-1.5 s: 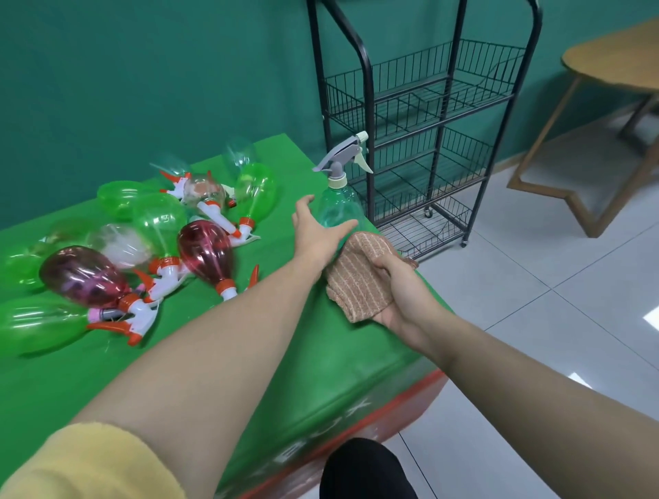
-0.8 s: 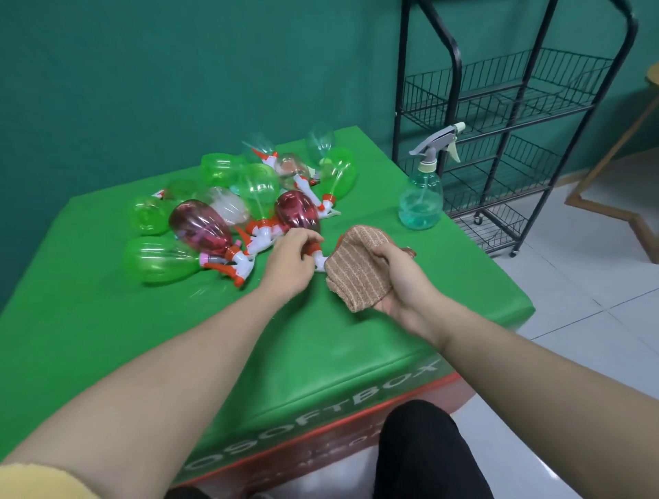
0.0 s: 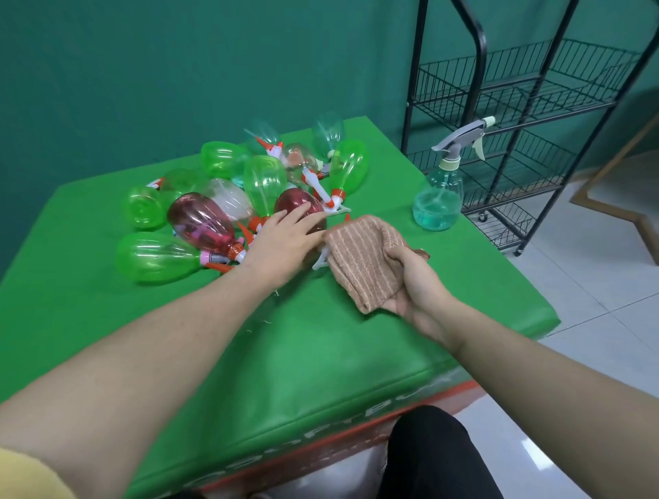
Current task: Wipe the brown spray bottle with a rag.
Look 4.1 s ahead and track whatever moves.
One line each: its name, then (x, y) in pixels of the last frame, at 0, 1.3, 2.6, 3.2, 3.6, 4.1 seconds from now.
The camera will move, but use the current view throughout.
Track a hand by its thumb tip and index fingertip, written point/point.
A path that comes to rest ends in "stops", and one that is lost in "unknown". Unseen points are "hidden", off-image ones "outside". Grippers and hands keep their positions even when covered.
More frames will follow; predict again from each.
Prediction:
brown striped rag: (364, 261) (315, 284) (316, 269) (281, 254) (335, 250) (326, 275)
brown spray bottle: (300, 211) (245, 308) (275, 305) (279, 303) (287, 298) (279, 293)
left hand: (302, 249)/(330, 225) (212, 288)/(210, 279) (294, 301)/(289, 292) (302, 304)/(300, 285) (309, 293)/(298, 288) (297, 279)/(285, 278)
right hand: (384, 251)/(368, 251) (321, 267)/(314, 265) (321, 248)/(287, 249) (317, 242)/(286, 244) (353, 244)/(322, 234) (347, 266)/(320, 255)

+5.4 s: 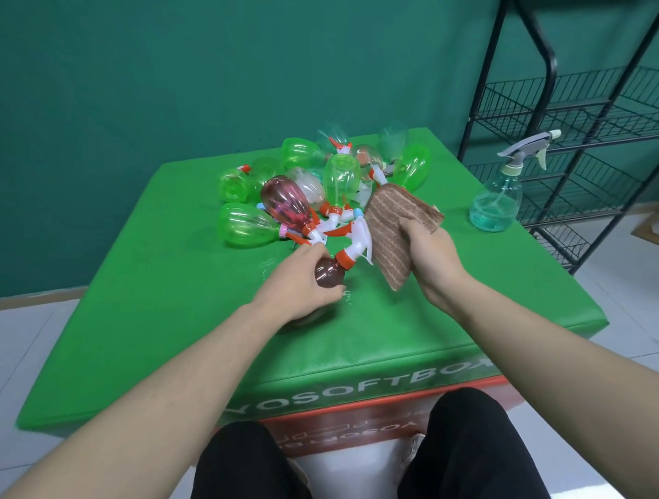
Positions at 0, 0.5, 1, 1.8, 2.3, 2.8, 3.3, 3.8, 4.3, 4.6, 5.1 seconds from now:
brown striped rag: (395, 231) (356, 253) (360, 235) (399, 241) (361, 243) (362, 263) (350, 238) (361, 243) (361, 246) (356, 240) (357, 255)
brown spray bottle: (327, 274) (314, 270) (324, 271) (326, 280) (332, 282) (329, 284) (333, 285) (335, 284) (341, 288) stops
left hand: (344, 290)/(329, 265) (334, 276)/(323, 251) (341, 276)/(329, 254) (335, 304)/(322, 254) (346, 300)/(333, 257) (345, 298)/(335, 264) (347, 301)/(335, 260) (348, 301)/(335, 261) (351, 302)/(339, 262) stops
right hand: (400, 224)/(389, 222) (355, 238)/(347, 257) (359, 240)/(348, 248) (404, 220)/(389, 227) (378, 272)/(360, 238) (368, 301)/(354, 270) (353, 262)/(338, 239) (369, 261)/(364, 243) (362, 265)/(355, 249) (347, 258)/(337, 245) (365, 264)/(363, 254)

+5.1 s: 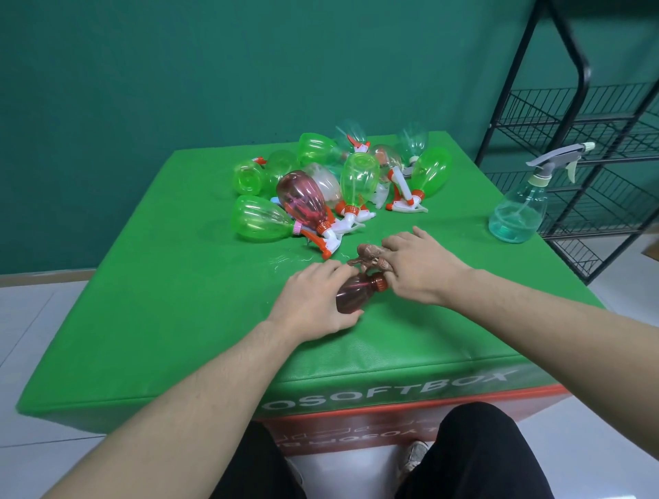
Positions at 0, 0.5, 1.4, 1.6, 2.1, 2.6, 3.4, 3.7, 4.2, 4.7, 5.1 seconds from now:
brown striped rag: (375, 257) (371, 249) (390, 270) (388, 263) (373, 256) (364, 235) (334, 289) (327, 279) (330, 263) (327, 291) (311, 273)
brown spray bottle: (353, 292) (352, 293) (343, 270) (349, 269) (342, 263) (343, 276) (322, 284) stops
left hand: (364, 307)/(356, 267) (362, 309)/(355, 269) (362, 297)/(335, 244) (365, 295)/(342, 242) (363, 287)/(334, 239) (344, 259)/(350, 250) (310, 271)/(345, 290) (311, 275)/(339, 278) (304, 268)/(338, 266) (313, 273)/(343, 288) (317, 272)/(343, 270)
right hand: (383, 267)/(380, 257) (379, 242)/(388, 259) (401, 253)/(383, 257) (399, 243)/(372, 244) (372, 252)/(365, 265) (358, 235)/(342, 216) (331, 339)/(304, 325) (313, 333)/(298, 299) (306, 273)/(303, 256) (319, 324)/(297, 304) (319, 260)/(311, 247)

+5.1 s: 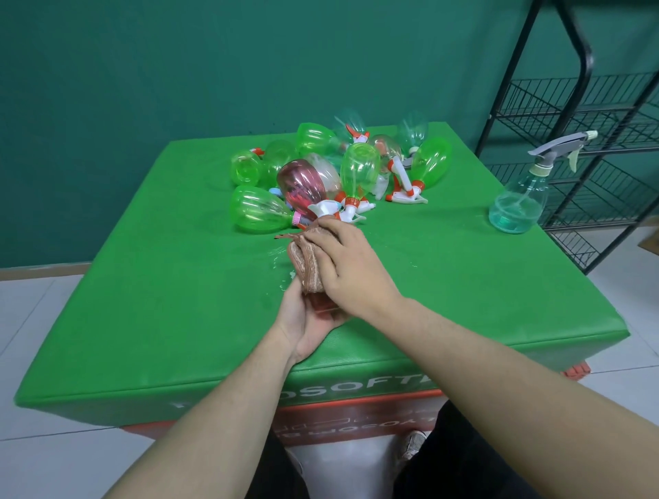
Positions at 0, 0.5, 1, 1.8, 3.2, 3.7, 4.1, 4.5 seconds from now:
brown striped rag: (311, 262) (326, 273) (319, 264) (318, 283) (318, 265) (318, 274) (324, 291) (323, 266)
left hand: (317, 262)/(343, 259) (306, 268)/(334, 269) (316, 264)/(339, 259) (306, 275)/(336, 276) (311, 263)/(339, 260) (308, 263)/(343, 262) (302, 257)/(350, 273) (316, 265)/(343, 264)
right hand: (319, 250)/(312, 237) (321, 316)/(301, 276) (319, 277)/(303, 253) (320, 324)/(296, 288) (322, 276)/(312, 245) (325, 279)/(316, 253) (335, 319)/(320, 291) (324, 266)/(316, 235)

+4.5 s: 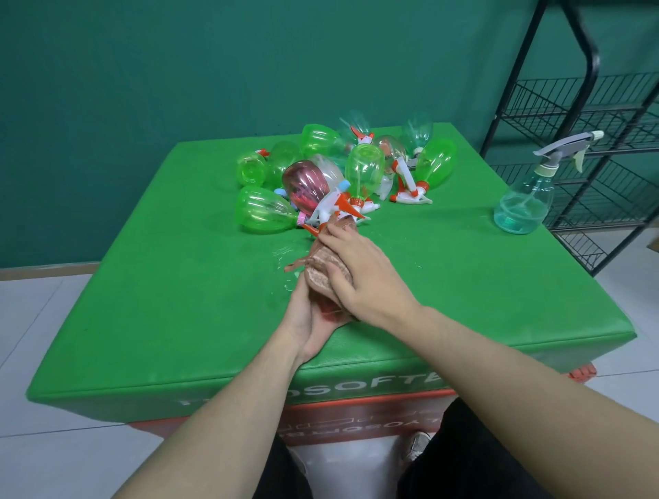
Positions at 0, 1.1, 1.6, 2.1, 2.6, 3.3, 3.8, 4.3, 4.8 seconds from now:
brown striped rag: (327, 265) (332, 268) (331, 271) (347, 285) (346, 271) (361, 289) (369, 292) (367, 297) (351, 284)
brown spray bottle: (325, 276) (327, 276) (329, 275) (335, 275) (336, 281) (340, 272) (356, 293) (347, 287) (343, 292)
left hand: (320, 264)/(348, 264) (321, 263)/(348, 263) (315, 259)/(349, 261) (334, 257)/(343, 268) (328, 268)/(355, 267) (347, 263)/(352, 258) (363, 284)/(366, 265) (353, 274)/(349, 262) (341, 278)/(351, 270)
right hand: (328, 266)/(321, 235) (321, 285)/(315, 261) (322, 290)/(316, 263) (338, 319)/(327, 282) (342, 259)/(342, 229) (359, 305)/(353, 262) (370, 291)/(369, 254) (366, 328)/(355, 287) (352, 269)/(351, 240)

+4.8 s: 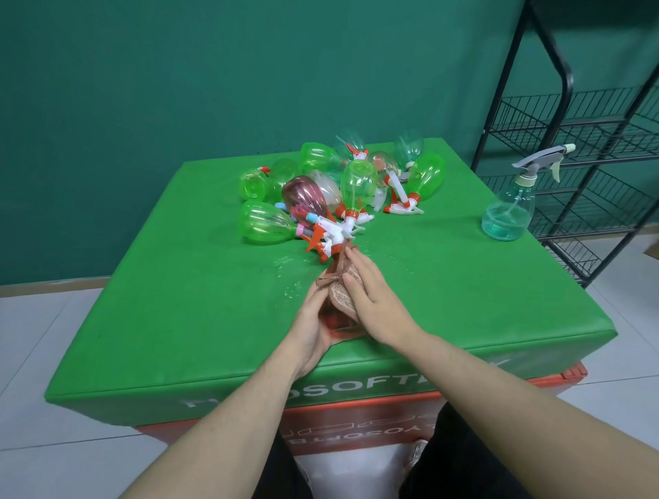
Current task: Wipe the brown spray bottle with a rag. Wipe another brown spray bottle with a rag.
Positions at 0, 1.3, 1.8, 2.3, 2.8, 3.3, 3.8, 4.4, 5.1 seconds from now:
brown striped rag: (345, 288) (353, 302) (359, 286) (400, 272) (441, 283) (447, 304) (566, 281) (572, 294) (479, 288)
brown spray bottle: (338, 296) (337, 286) (347, 278) (375, 262) (425, 244) (438, 241) (500, 231) (534, 232) (533, 235)
left hand: (336, 283)/(345, 276) (337, 269)/(340, 277) (355, 273)/(365, 274) (396, 264)/(386, 256) (448, 246)/(422, 231) (460, 261)/(426, 227) (519, 245)/(485, 219) (562, 253)/(508, 219) (419, 251)/(421, 251)
right hand: (345, 275)/(344, 248) (354, 314)/(349, 273) (361, 295)/(355, 256) (404, 249)/(387, 246) (452, 244)/(415, 238) (459, 263)/(442, 269) (609, 254)/(563, 255) (607, 268)/(567, 270) (506, 255)/(474, 263)

